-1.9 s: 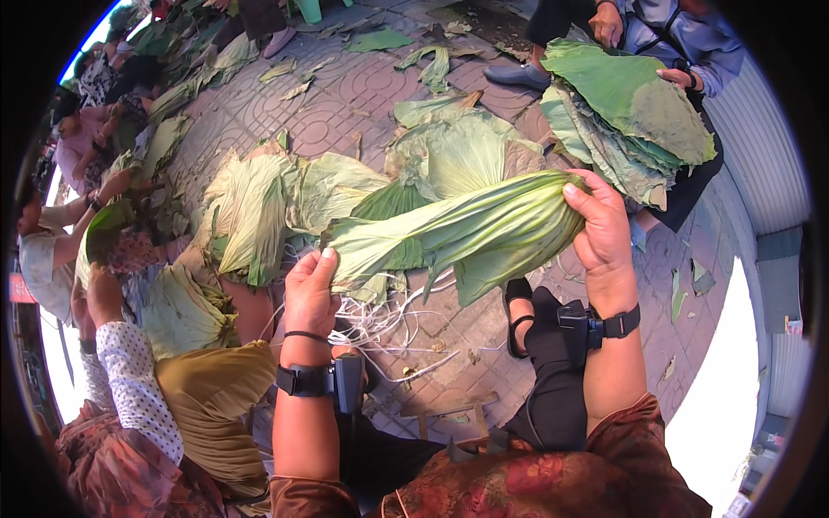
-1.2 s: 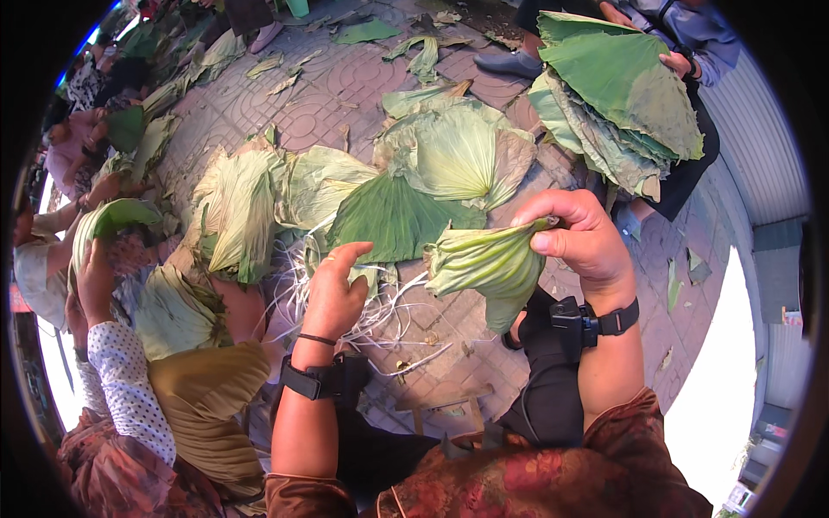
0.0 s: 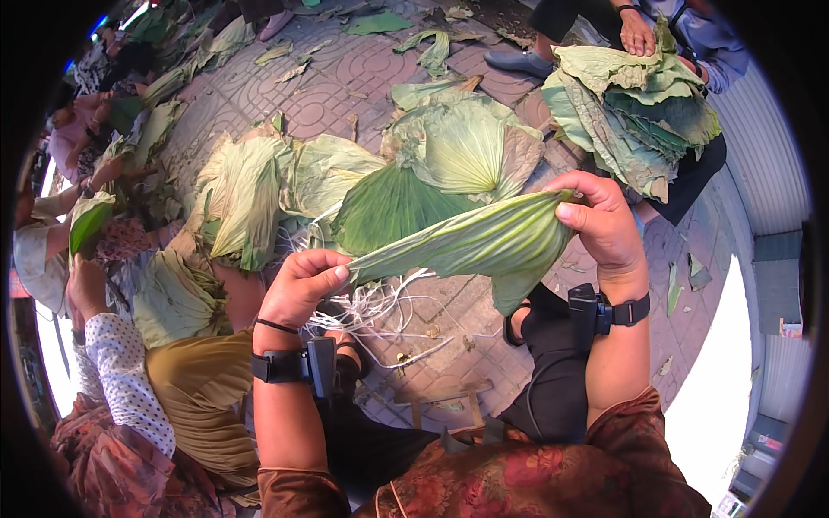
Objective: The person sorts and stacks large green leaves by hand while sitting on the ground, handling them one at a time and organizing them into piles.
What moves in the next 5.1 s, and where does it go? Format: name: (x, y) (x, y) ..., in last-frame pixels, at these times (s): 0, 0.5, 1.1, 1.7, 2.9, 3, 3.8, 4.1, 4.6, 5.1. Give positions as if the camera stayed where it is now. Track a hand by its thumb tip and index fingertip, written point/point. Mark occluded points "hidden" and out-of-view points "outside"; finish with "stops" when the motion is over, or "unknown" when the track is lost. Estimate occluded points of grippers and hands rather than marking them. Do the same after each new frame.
pale green ribbed lotus leaf: (482, 242) (475, 237) (508, 213) (451, 217) (476, 201) (476, 201) (430, 299) (431, 288) (384, 243) (397, 229)
left hand: (369, 283)/(373, 279) (345, 274)/(344, 273) (345, 274)/(320, 251) (388, 280)/(389, 262) (358, 263)/(361, 263) (361, 264)/(365, 264) (440, 306)/(425, 276) (441, 303)/(431, 286) (321, 252)/(319, 248) (304, 248)/(304, 248)
right hand: (577, 215)/(563, 197) (575, 206)/(564, 188) (566, 186)/(558, 164) (580, 166)/(558, 155) (611, 161)/(610, 150) (613, 161)/(611, 150) (465, 292)/(450, 266) (458, 298)/(452, 283) (513, 258)/(516, 249) (569, 177)/(566, 171)

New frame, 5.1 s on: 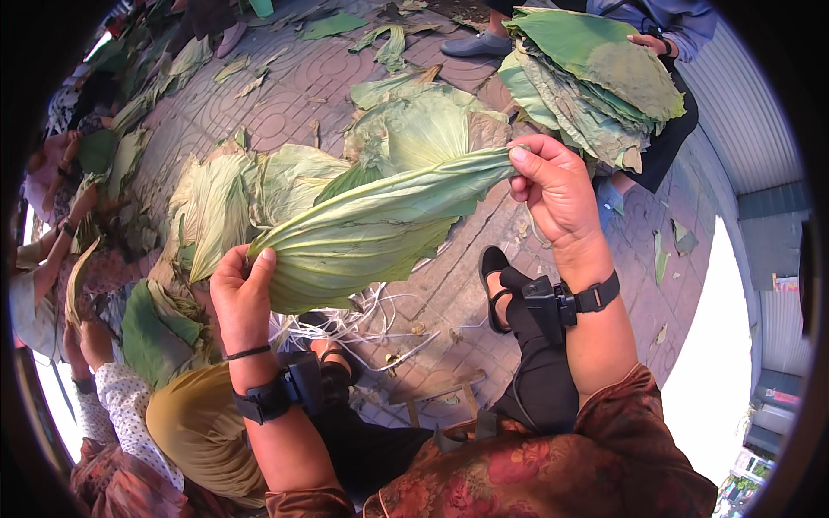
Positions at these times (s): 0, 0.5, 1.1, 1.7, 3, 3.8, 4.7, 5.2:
pale green ribbed lotus leaf: (369, 231) (329, 250) (413, 245) (434, 210) (417, 229) (420, 279) (443, 233) (432, 229)
left hand: (283, 260)/(283, 260) (308, 262)/(315, 247) (342, 240)/(350, 234) (362, 249)/(376, 256) (434, 284)/(416, 238) (412, 294)/(415, 278) (379, 249)/(421, 240) (365, 243)/(382, 239)
right hand: (530, 161)/(527, 156) (491, 191)/(484, 179) (469, 202)/(454, 187) (551, 144)/(528, 128) (466, 197)/(444, 183) (451, 265)/(443, 243) (547, 182)/(525, 153) (545, 161)/(538, 142)

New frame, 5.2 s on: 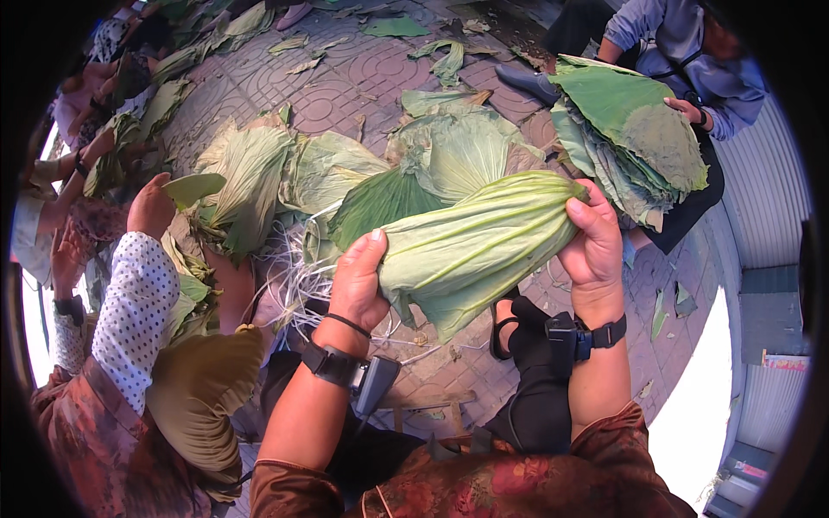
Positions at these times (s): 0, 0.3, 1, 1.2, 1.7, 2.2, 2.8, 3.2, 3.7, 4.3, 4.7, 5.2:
pale green ribbed lotus leaf: (473, 246) (492, 247) (496, 256) (505, 256) (498, 291) (512, 265) (523, 244) (512, 241) (510, 243) (530, 239) (543, 232) (542, 219)
left hand: (402, 245)/(417, 245) (397, 253)/(415, 250) (424, 264)/(428, 275) (417, 262)/(417, 274) (481, 334)/(475, 311) (438, 308)/(441, 305) (400, 263)/(393, 271) (374, 245)/(386, 250) (381, 256)/(383, 246) (369, 233)/(369, 237) (357, 231)/(356, 237) (471, 312)/(458, 270)
right hand: (591, 206)/(587, 187) (606, 204)/(602, 181) (595, 219)/(593, 196) (607, 224)/(601, 200) (558, 273)/(544, 253) (622, 212)/(617, 183) (647, 204)/(639, 179) (632, 192)/(621, 177) (627, 198)/(616, 178) (632, 199)/(627, 182) (638, 195)/(635, 179) (595, 185)/(592, 174)

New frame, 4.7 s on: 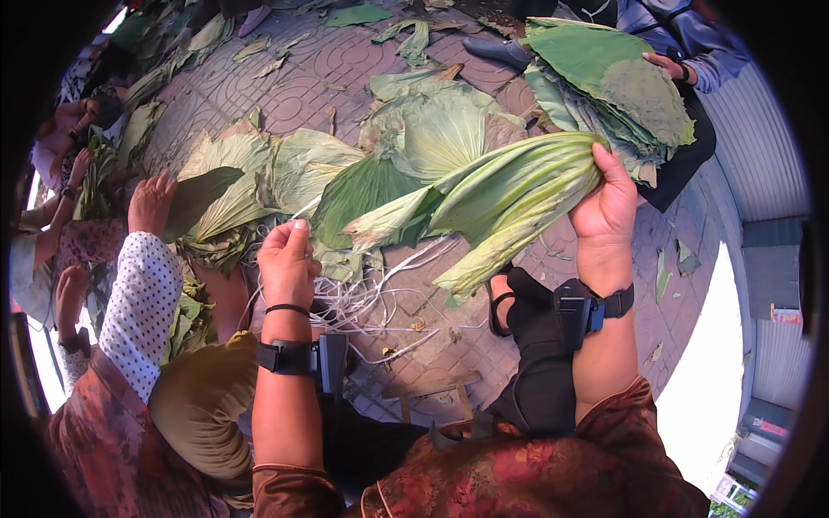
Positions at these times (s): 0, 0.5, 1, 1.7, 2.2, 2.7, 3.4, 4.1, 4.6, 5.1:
pale green ribbed lotus leaf: (499, 201) (498, 188) (494, 183) (394, 274) (373, 231) (409, 107) (408, 128) stops
dark green fan-shaped lotus leaf with pale underside: (365, 194) (365, 194) (365, 194) (365, 194) (365, 194) (365, 194) (365, 194) (349, 187) (374, 282) (372, 224)
left hand: (319, 230)/(320, 236) (445, 298)/(428, 255) (405, 300)/(401, 302) (410, 309)/(399, 298) (341, 279)/(325, 261) (343, 291)/(331, 275) (374, 281)/(361, 266) (318, 207)/(324, 203) (352, 256)/(299, 179) (384, 245)/(377, 234)
right hand: (613, 149)/(607, 132) (561, 143)/(558, 133) (593, 141)/(588, 127) (439, 293)/(427, 282) (449, 252)/(435, 244) (495, 150)/(497, 144) (386, 187)/(372, 176) (421, 187)/(438, 188) (386, 308)/(425, 296) (405, 257)/(397, 210)

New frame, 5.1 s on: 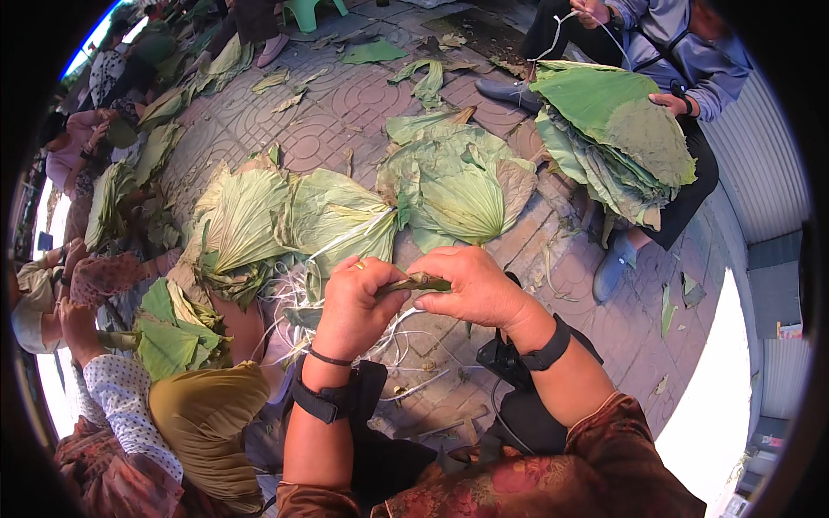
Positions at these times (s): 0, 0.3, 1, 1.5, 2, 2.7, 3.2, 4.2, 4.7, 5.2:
dark green fan-shaped lotus leaf with pale underside: (408, 285) (392, 309) (377, 277) (371, 283) (384, 283) (398, 296) (381, 294) (445, 246) (446, 277) (470, 250)
left hand: (419, 306)/(414, 297) (408, 324)/(398, 316) (269, 294)/(268, 288) (280, 284)/(281, 278) (285, 285)/(286, 274) (311, 293)/(308, 281) (300, 291)/(290, 272) (264, 274)/(288, 282) (398, 305)/(407, 313) (348, 288)/(377, 304)
right hand: (438, 319)/(432, 277) (442, 310)/(438, 296) (500, 227)/(494, 224) (501, 243)/(496, 243) (510, 241)/(509, 244) (508, 256)/(508, 259) (492, 261)/(490, 261) (537, 203)/(531, 192) (541, 201)/(530, 178) (581, 183)/(574, 169)

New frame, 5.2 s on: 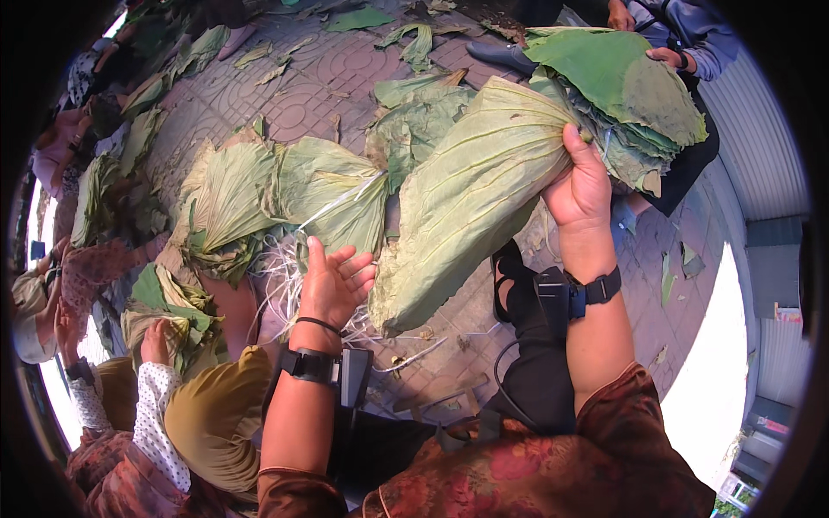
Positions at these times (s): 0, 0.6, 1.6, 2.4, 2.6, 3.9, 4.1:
dark green fan-shaped lotus leaf with pale underside: (466, 201) (437, 202) (458, 210) (457, 205) (458, 204) (410, 282) (417, 253)
left hand: (334, 249)/(367, 263) (324, 245)/(349, 241) (405, 267)/(416, 268) (409, 278)/(407, 266) (402, 278)/(394, 272) (392, 270)/(391, 260) (367, 276)/(368, 269)
right hand: (590, 130)/(581, 115) (571, 133)/(567, 118) (571, 140)/(551, 129) (564, 144)/(554, 137) (569, 141)/(563, 132) (457, 222)/(458, 217) (482, 205)/(485, 208)

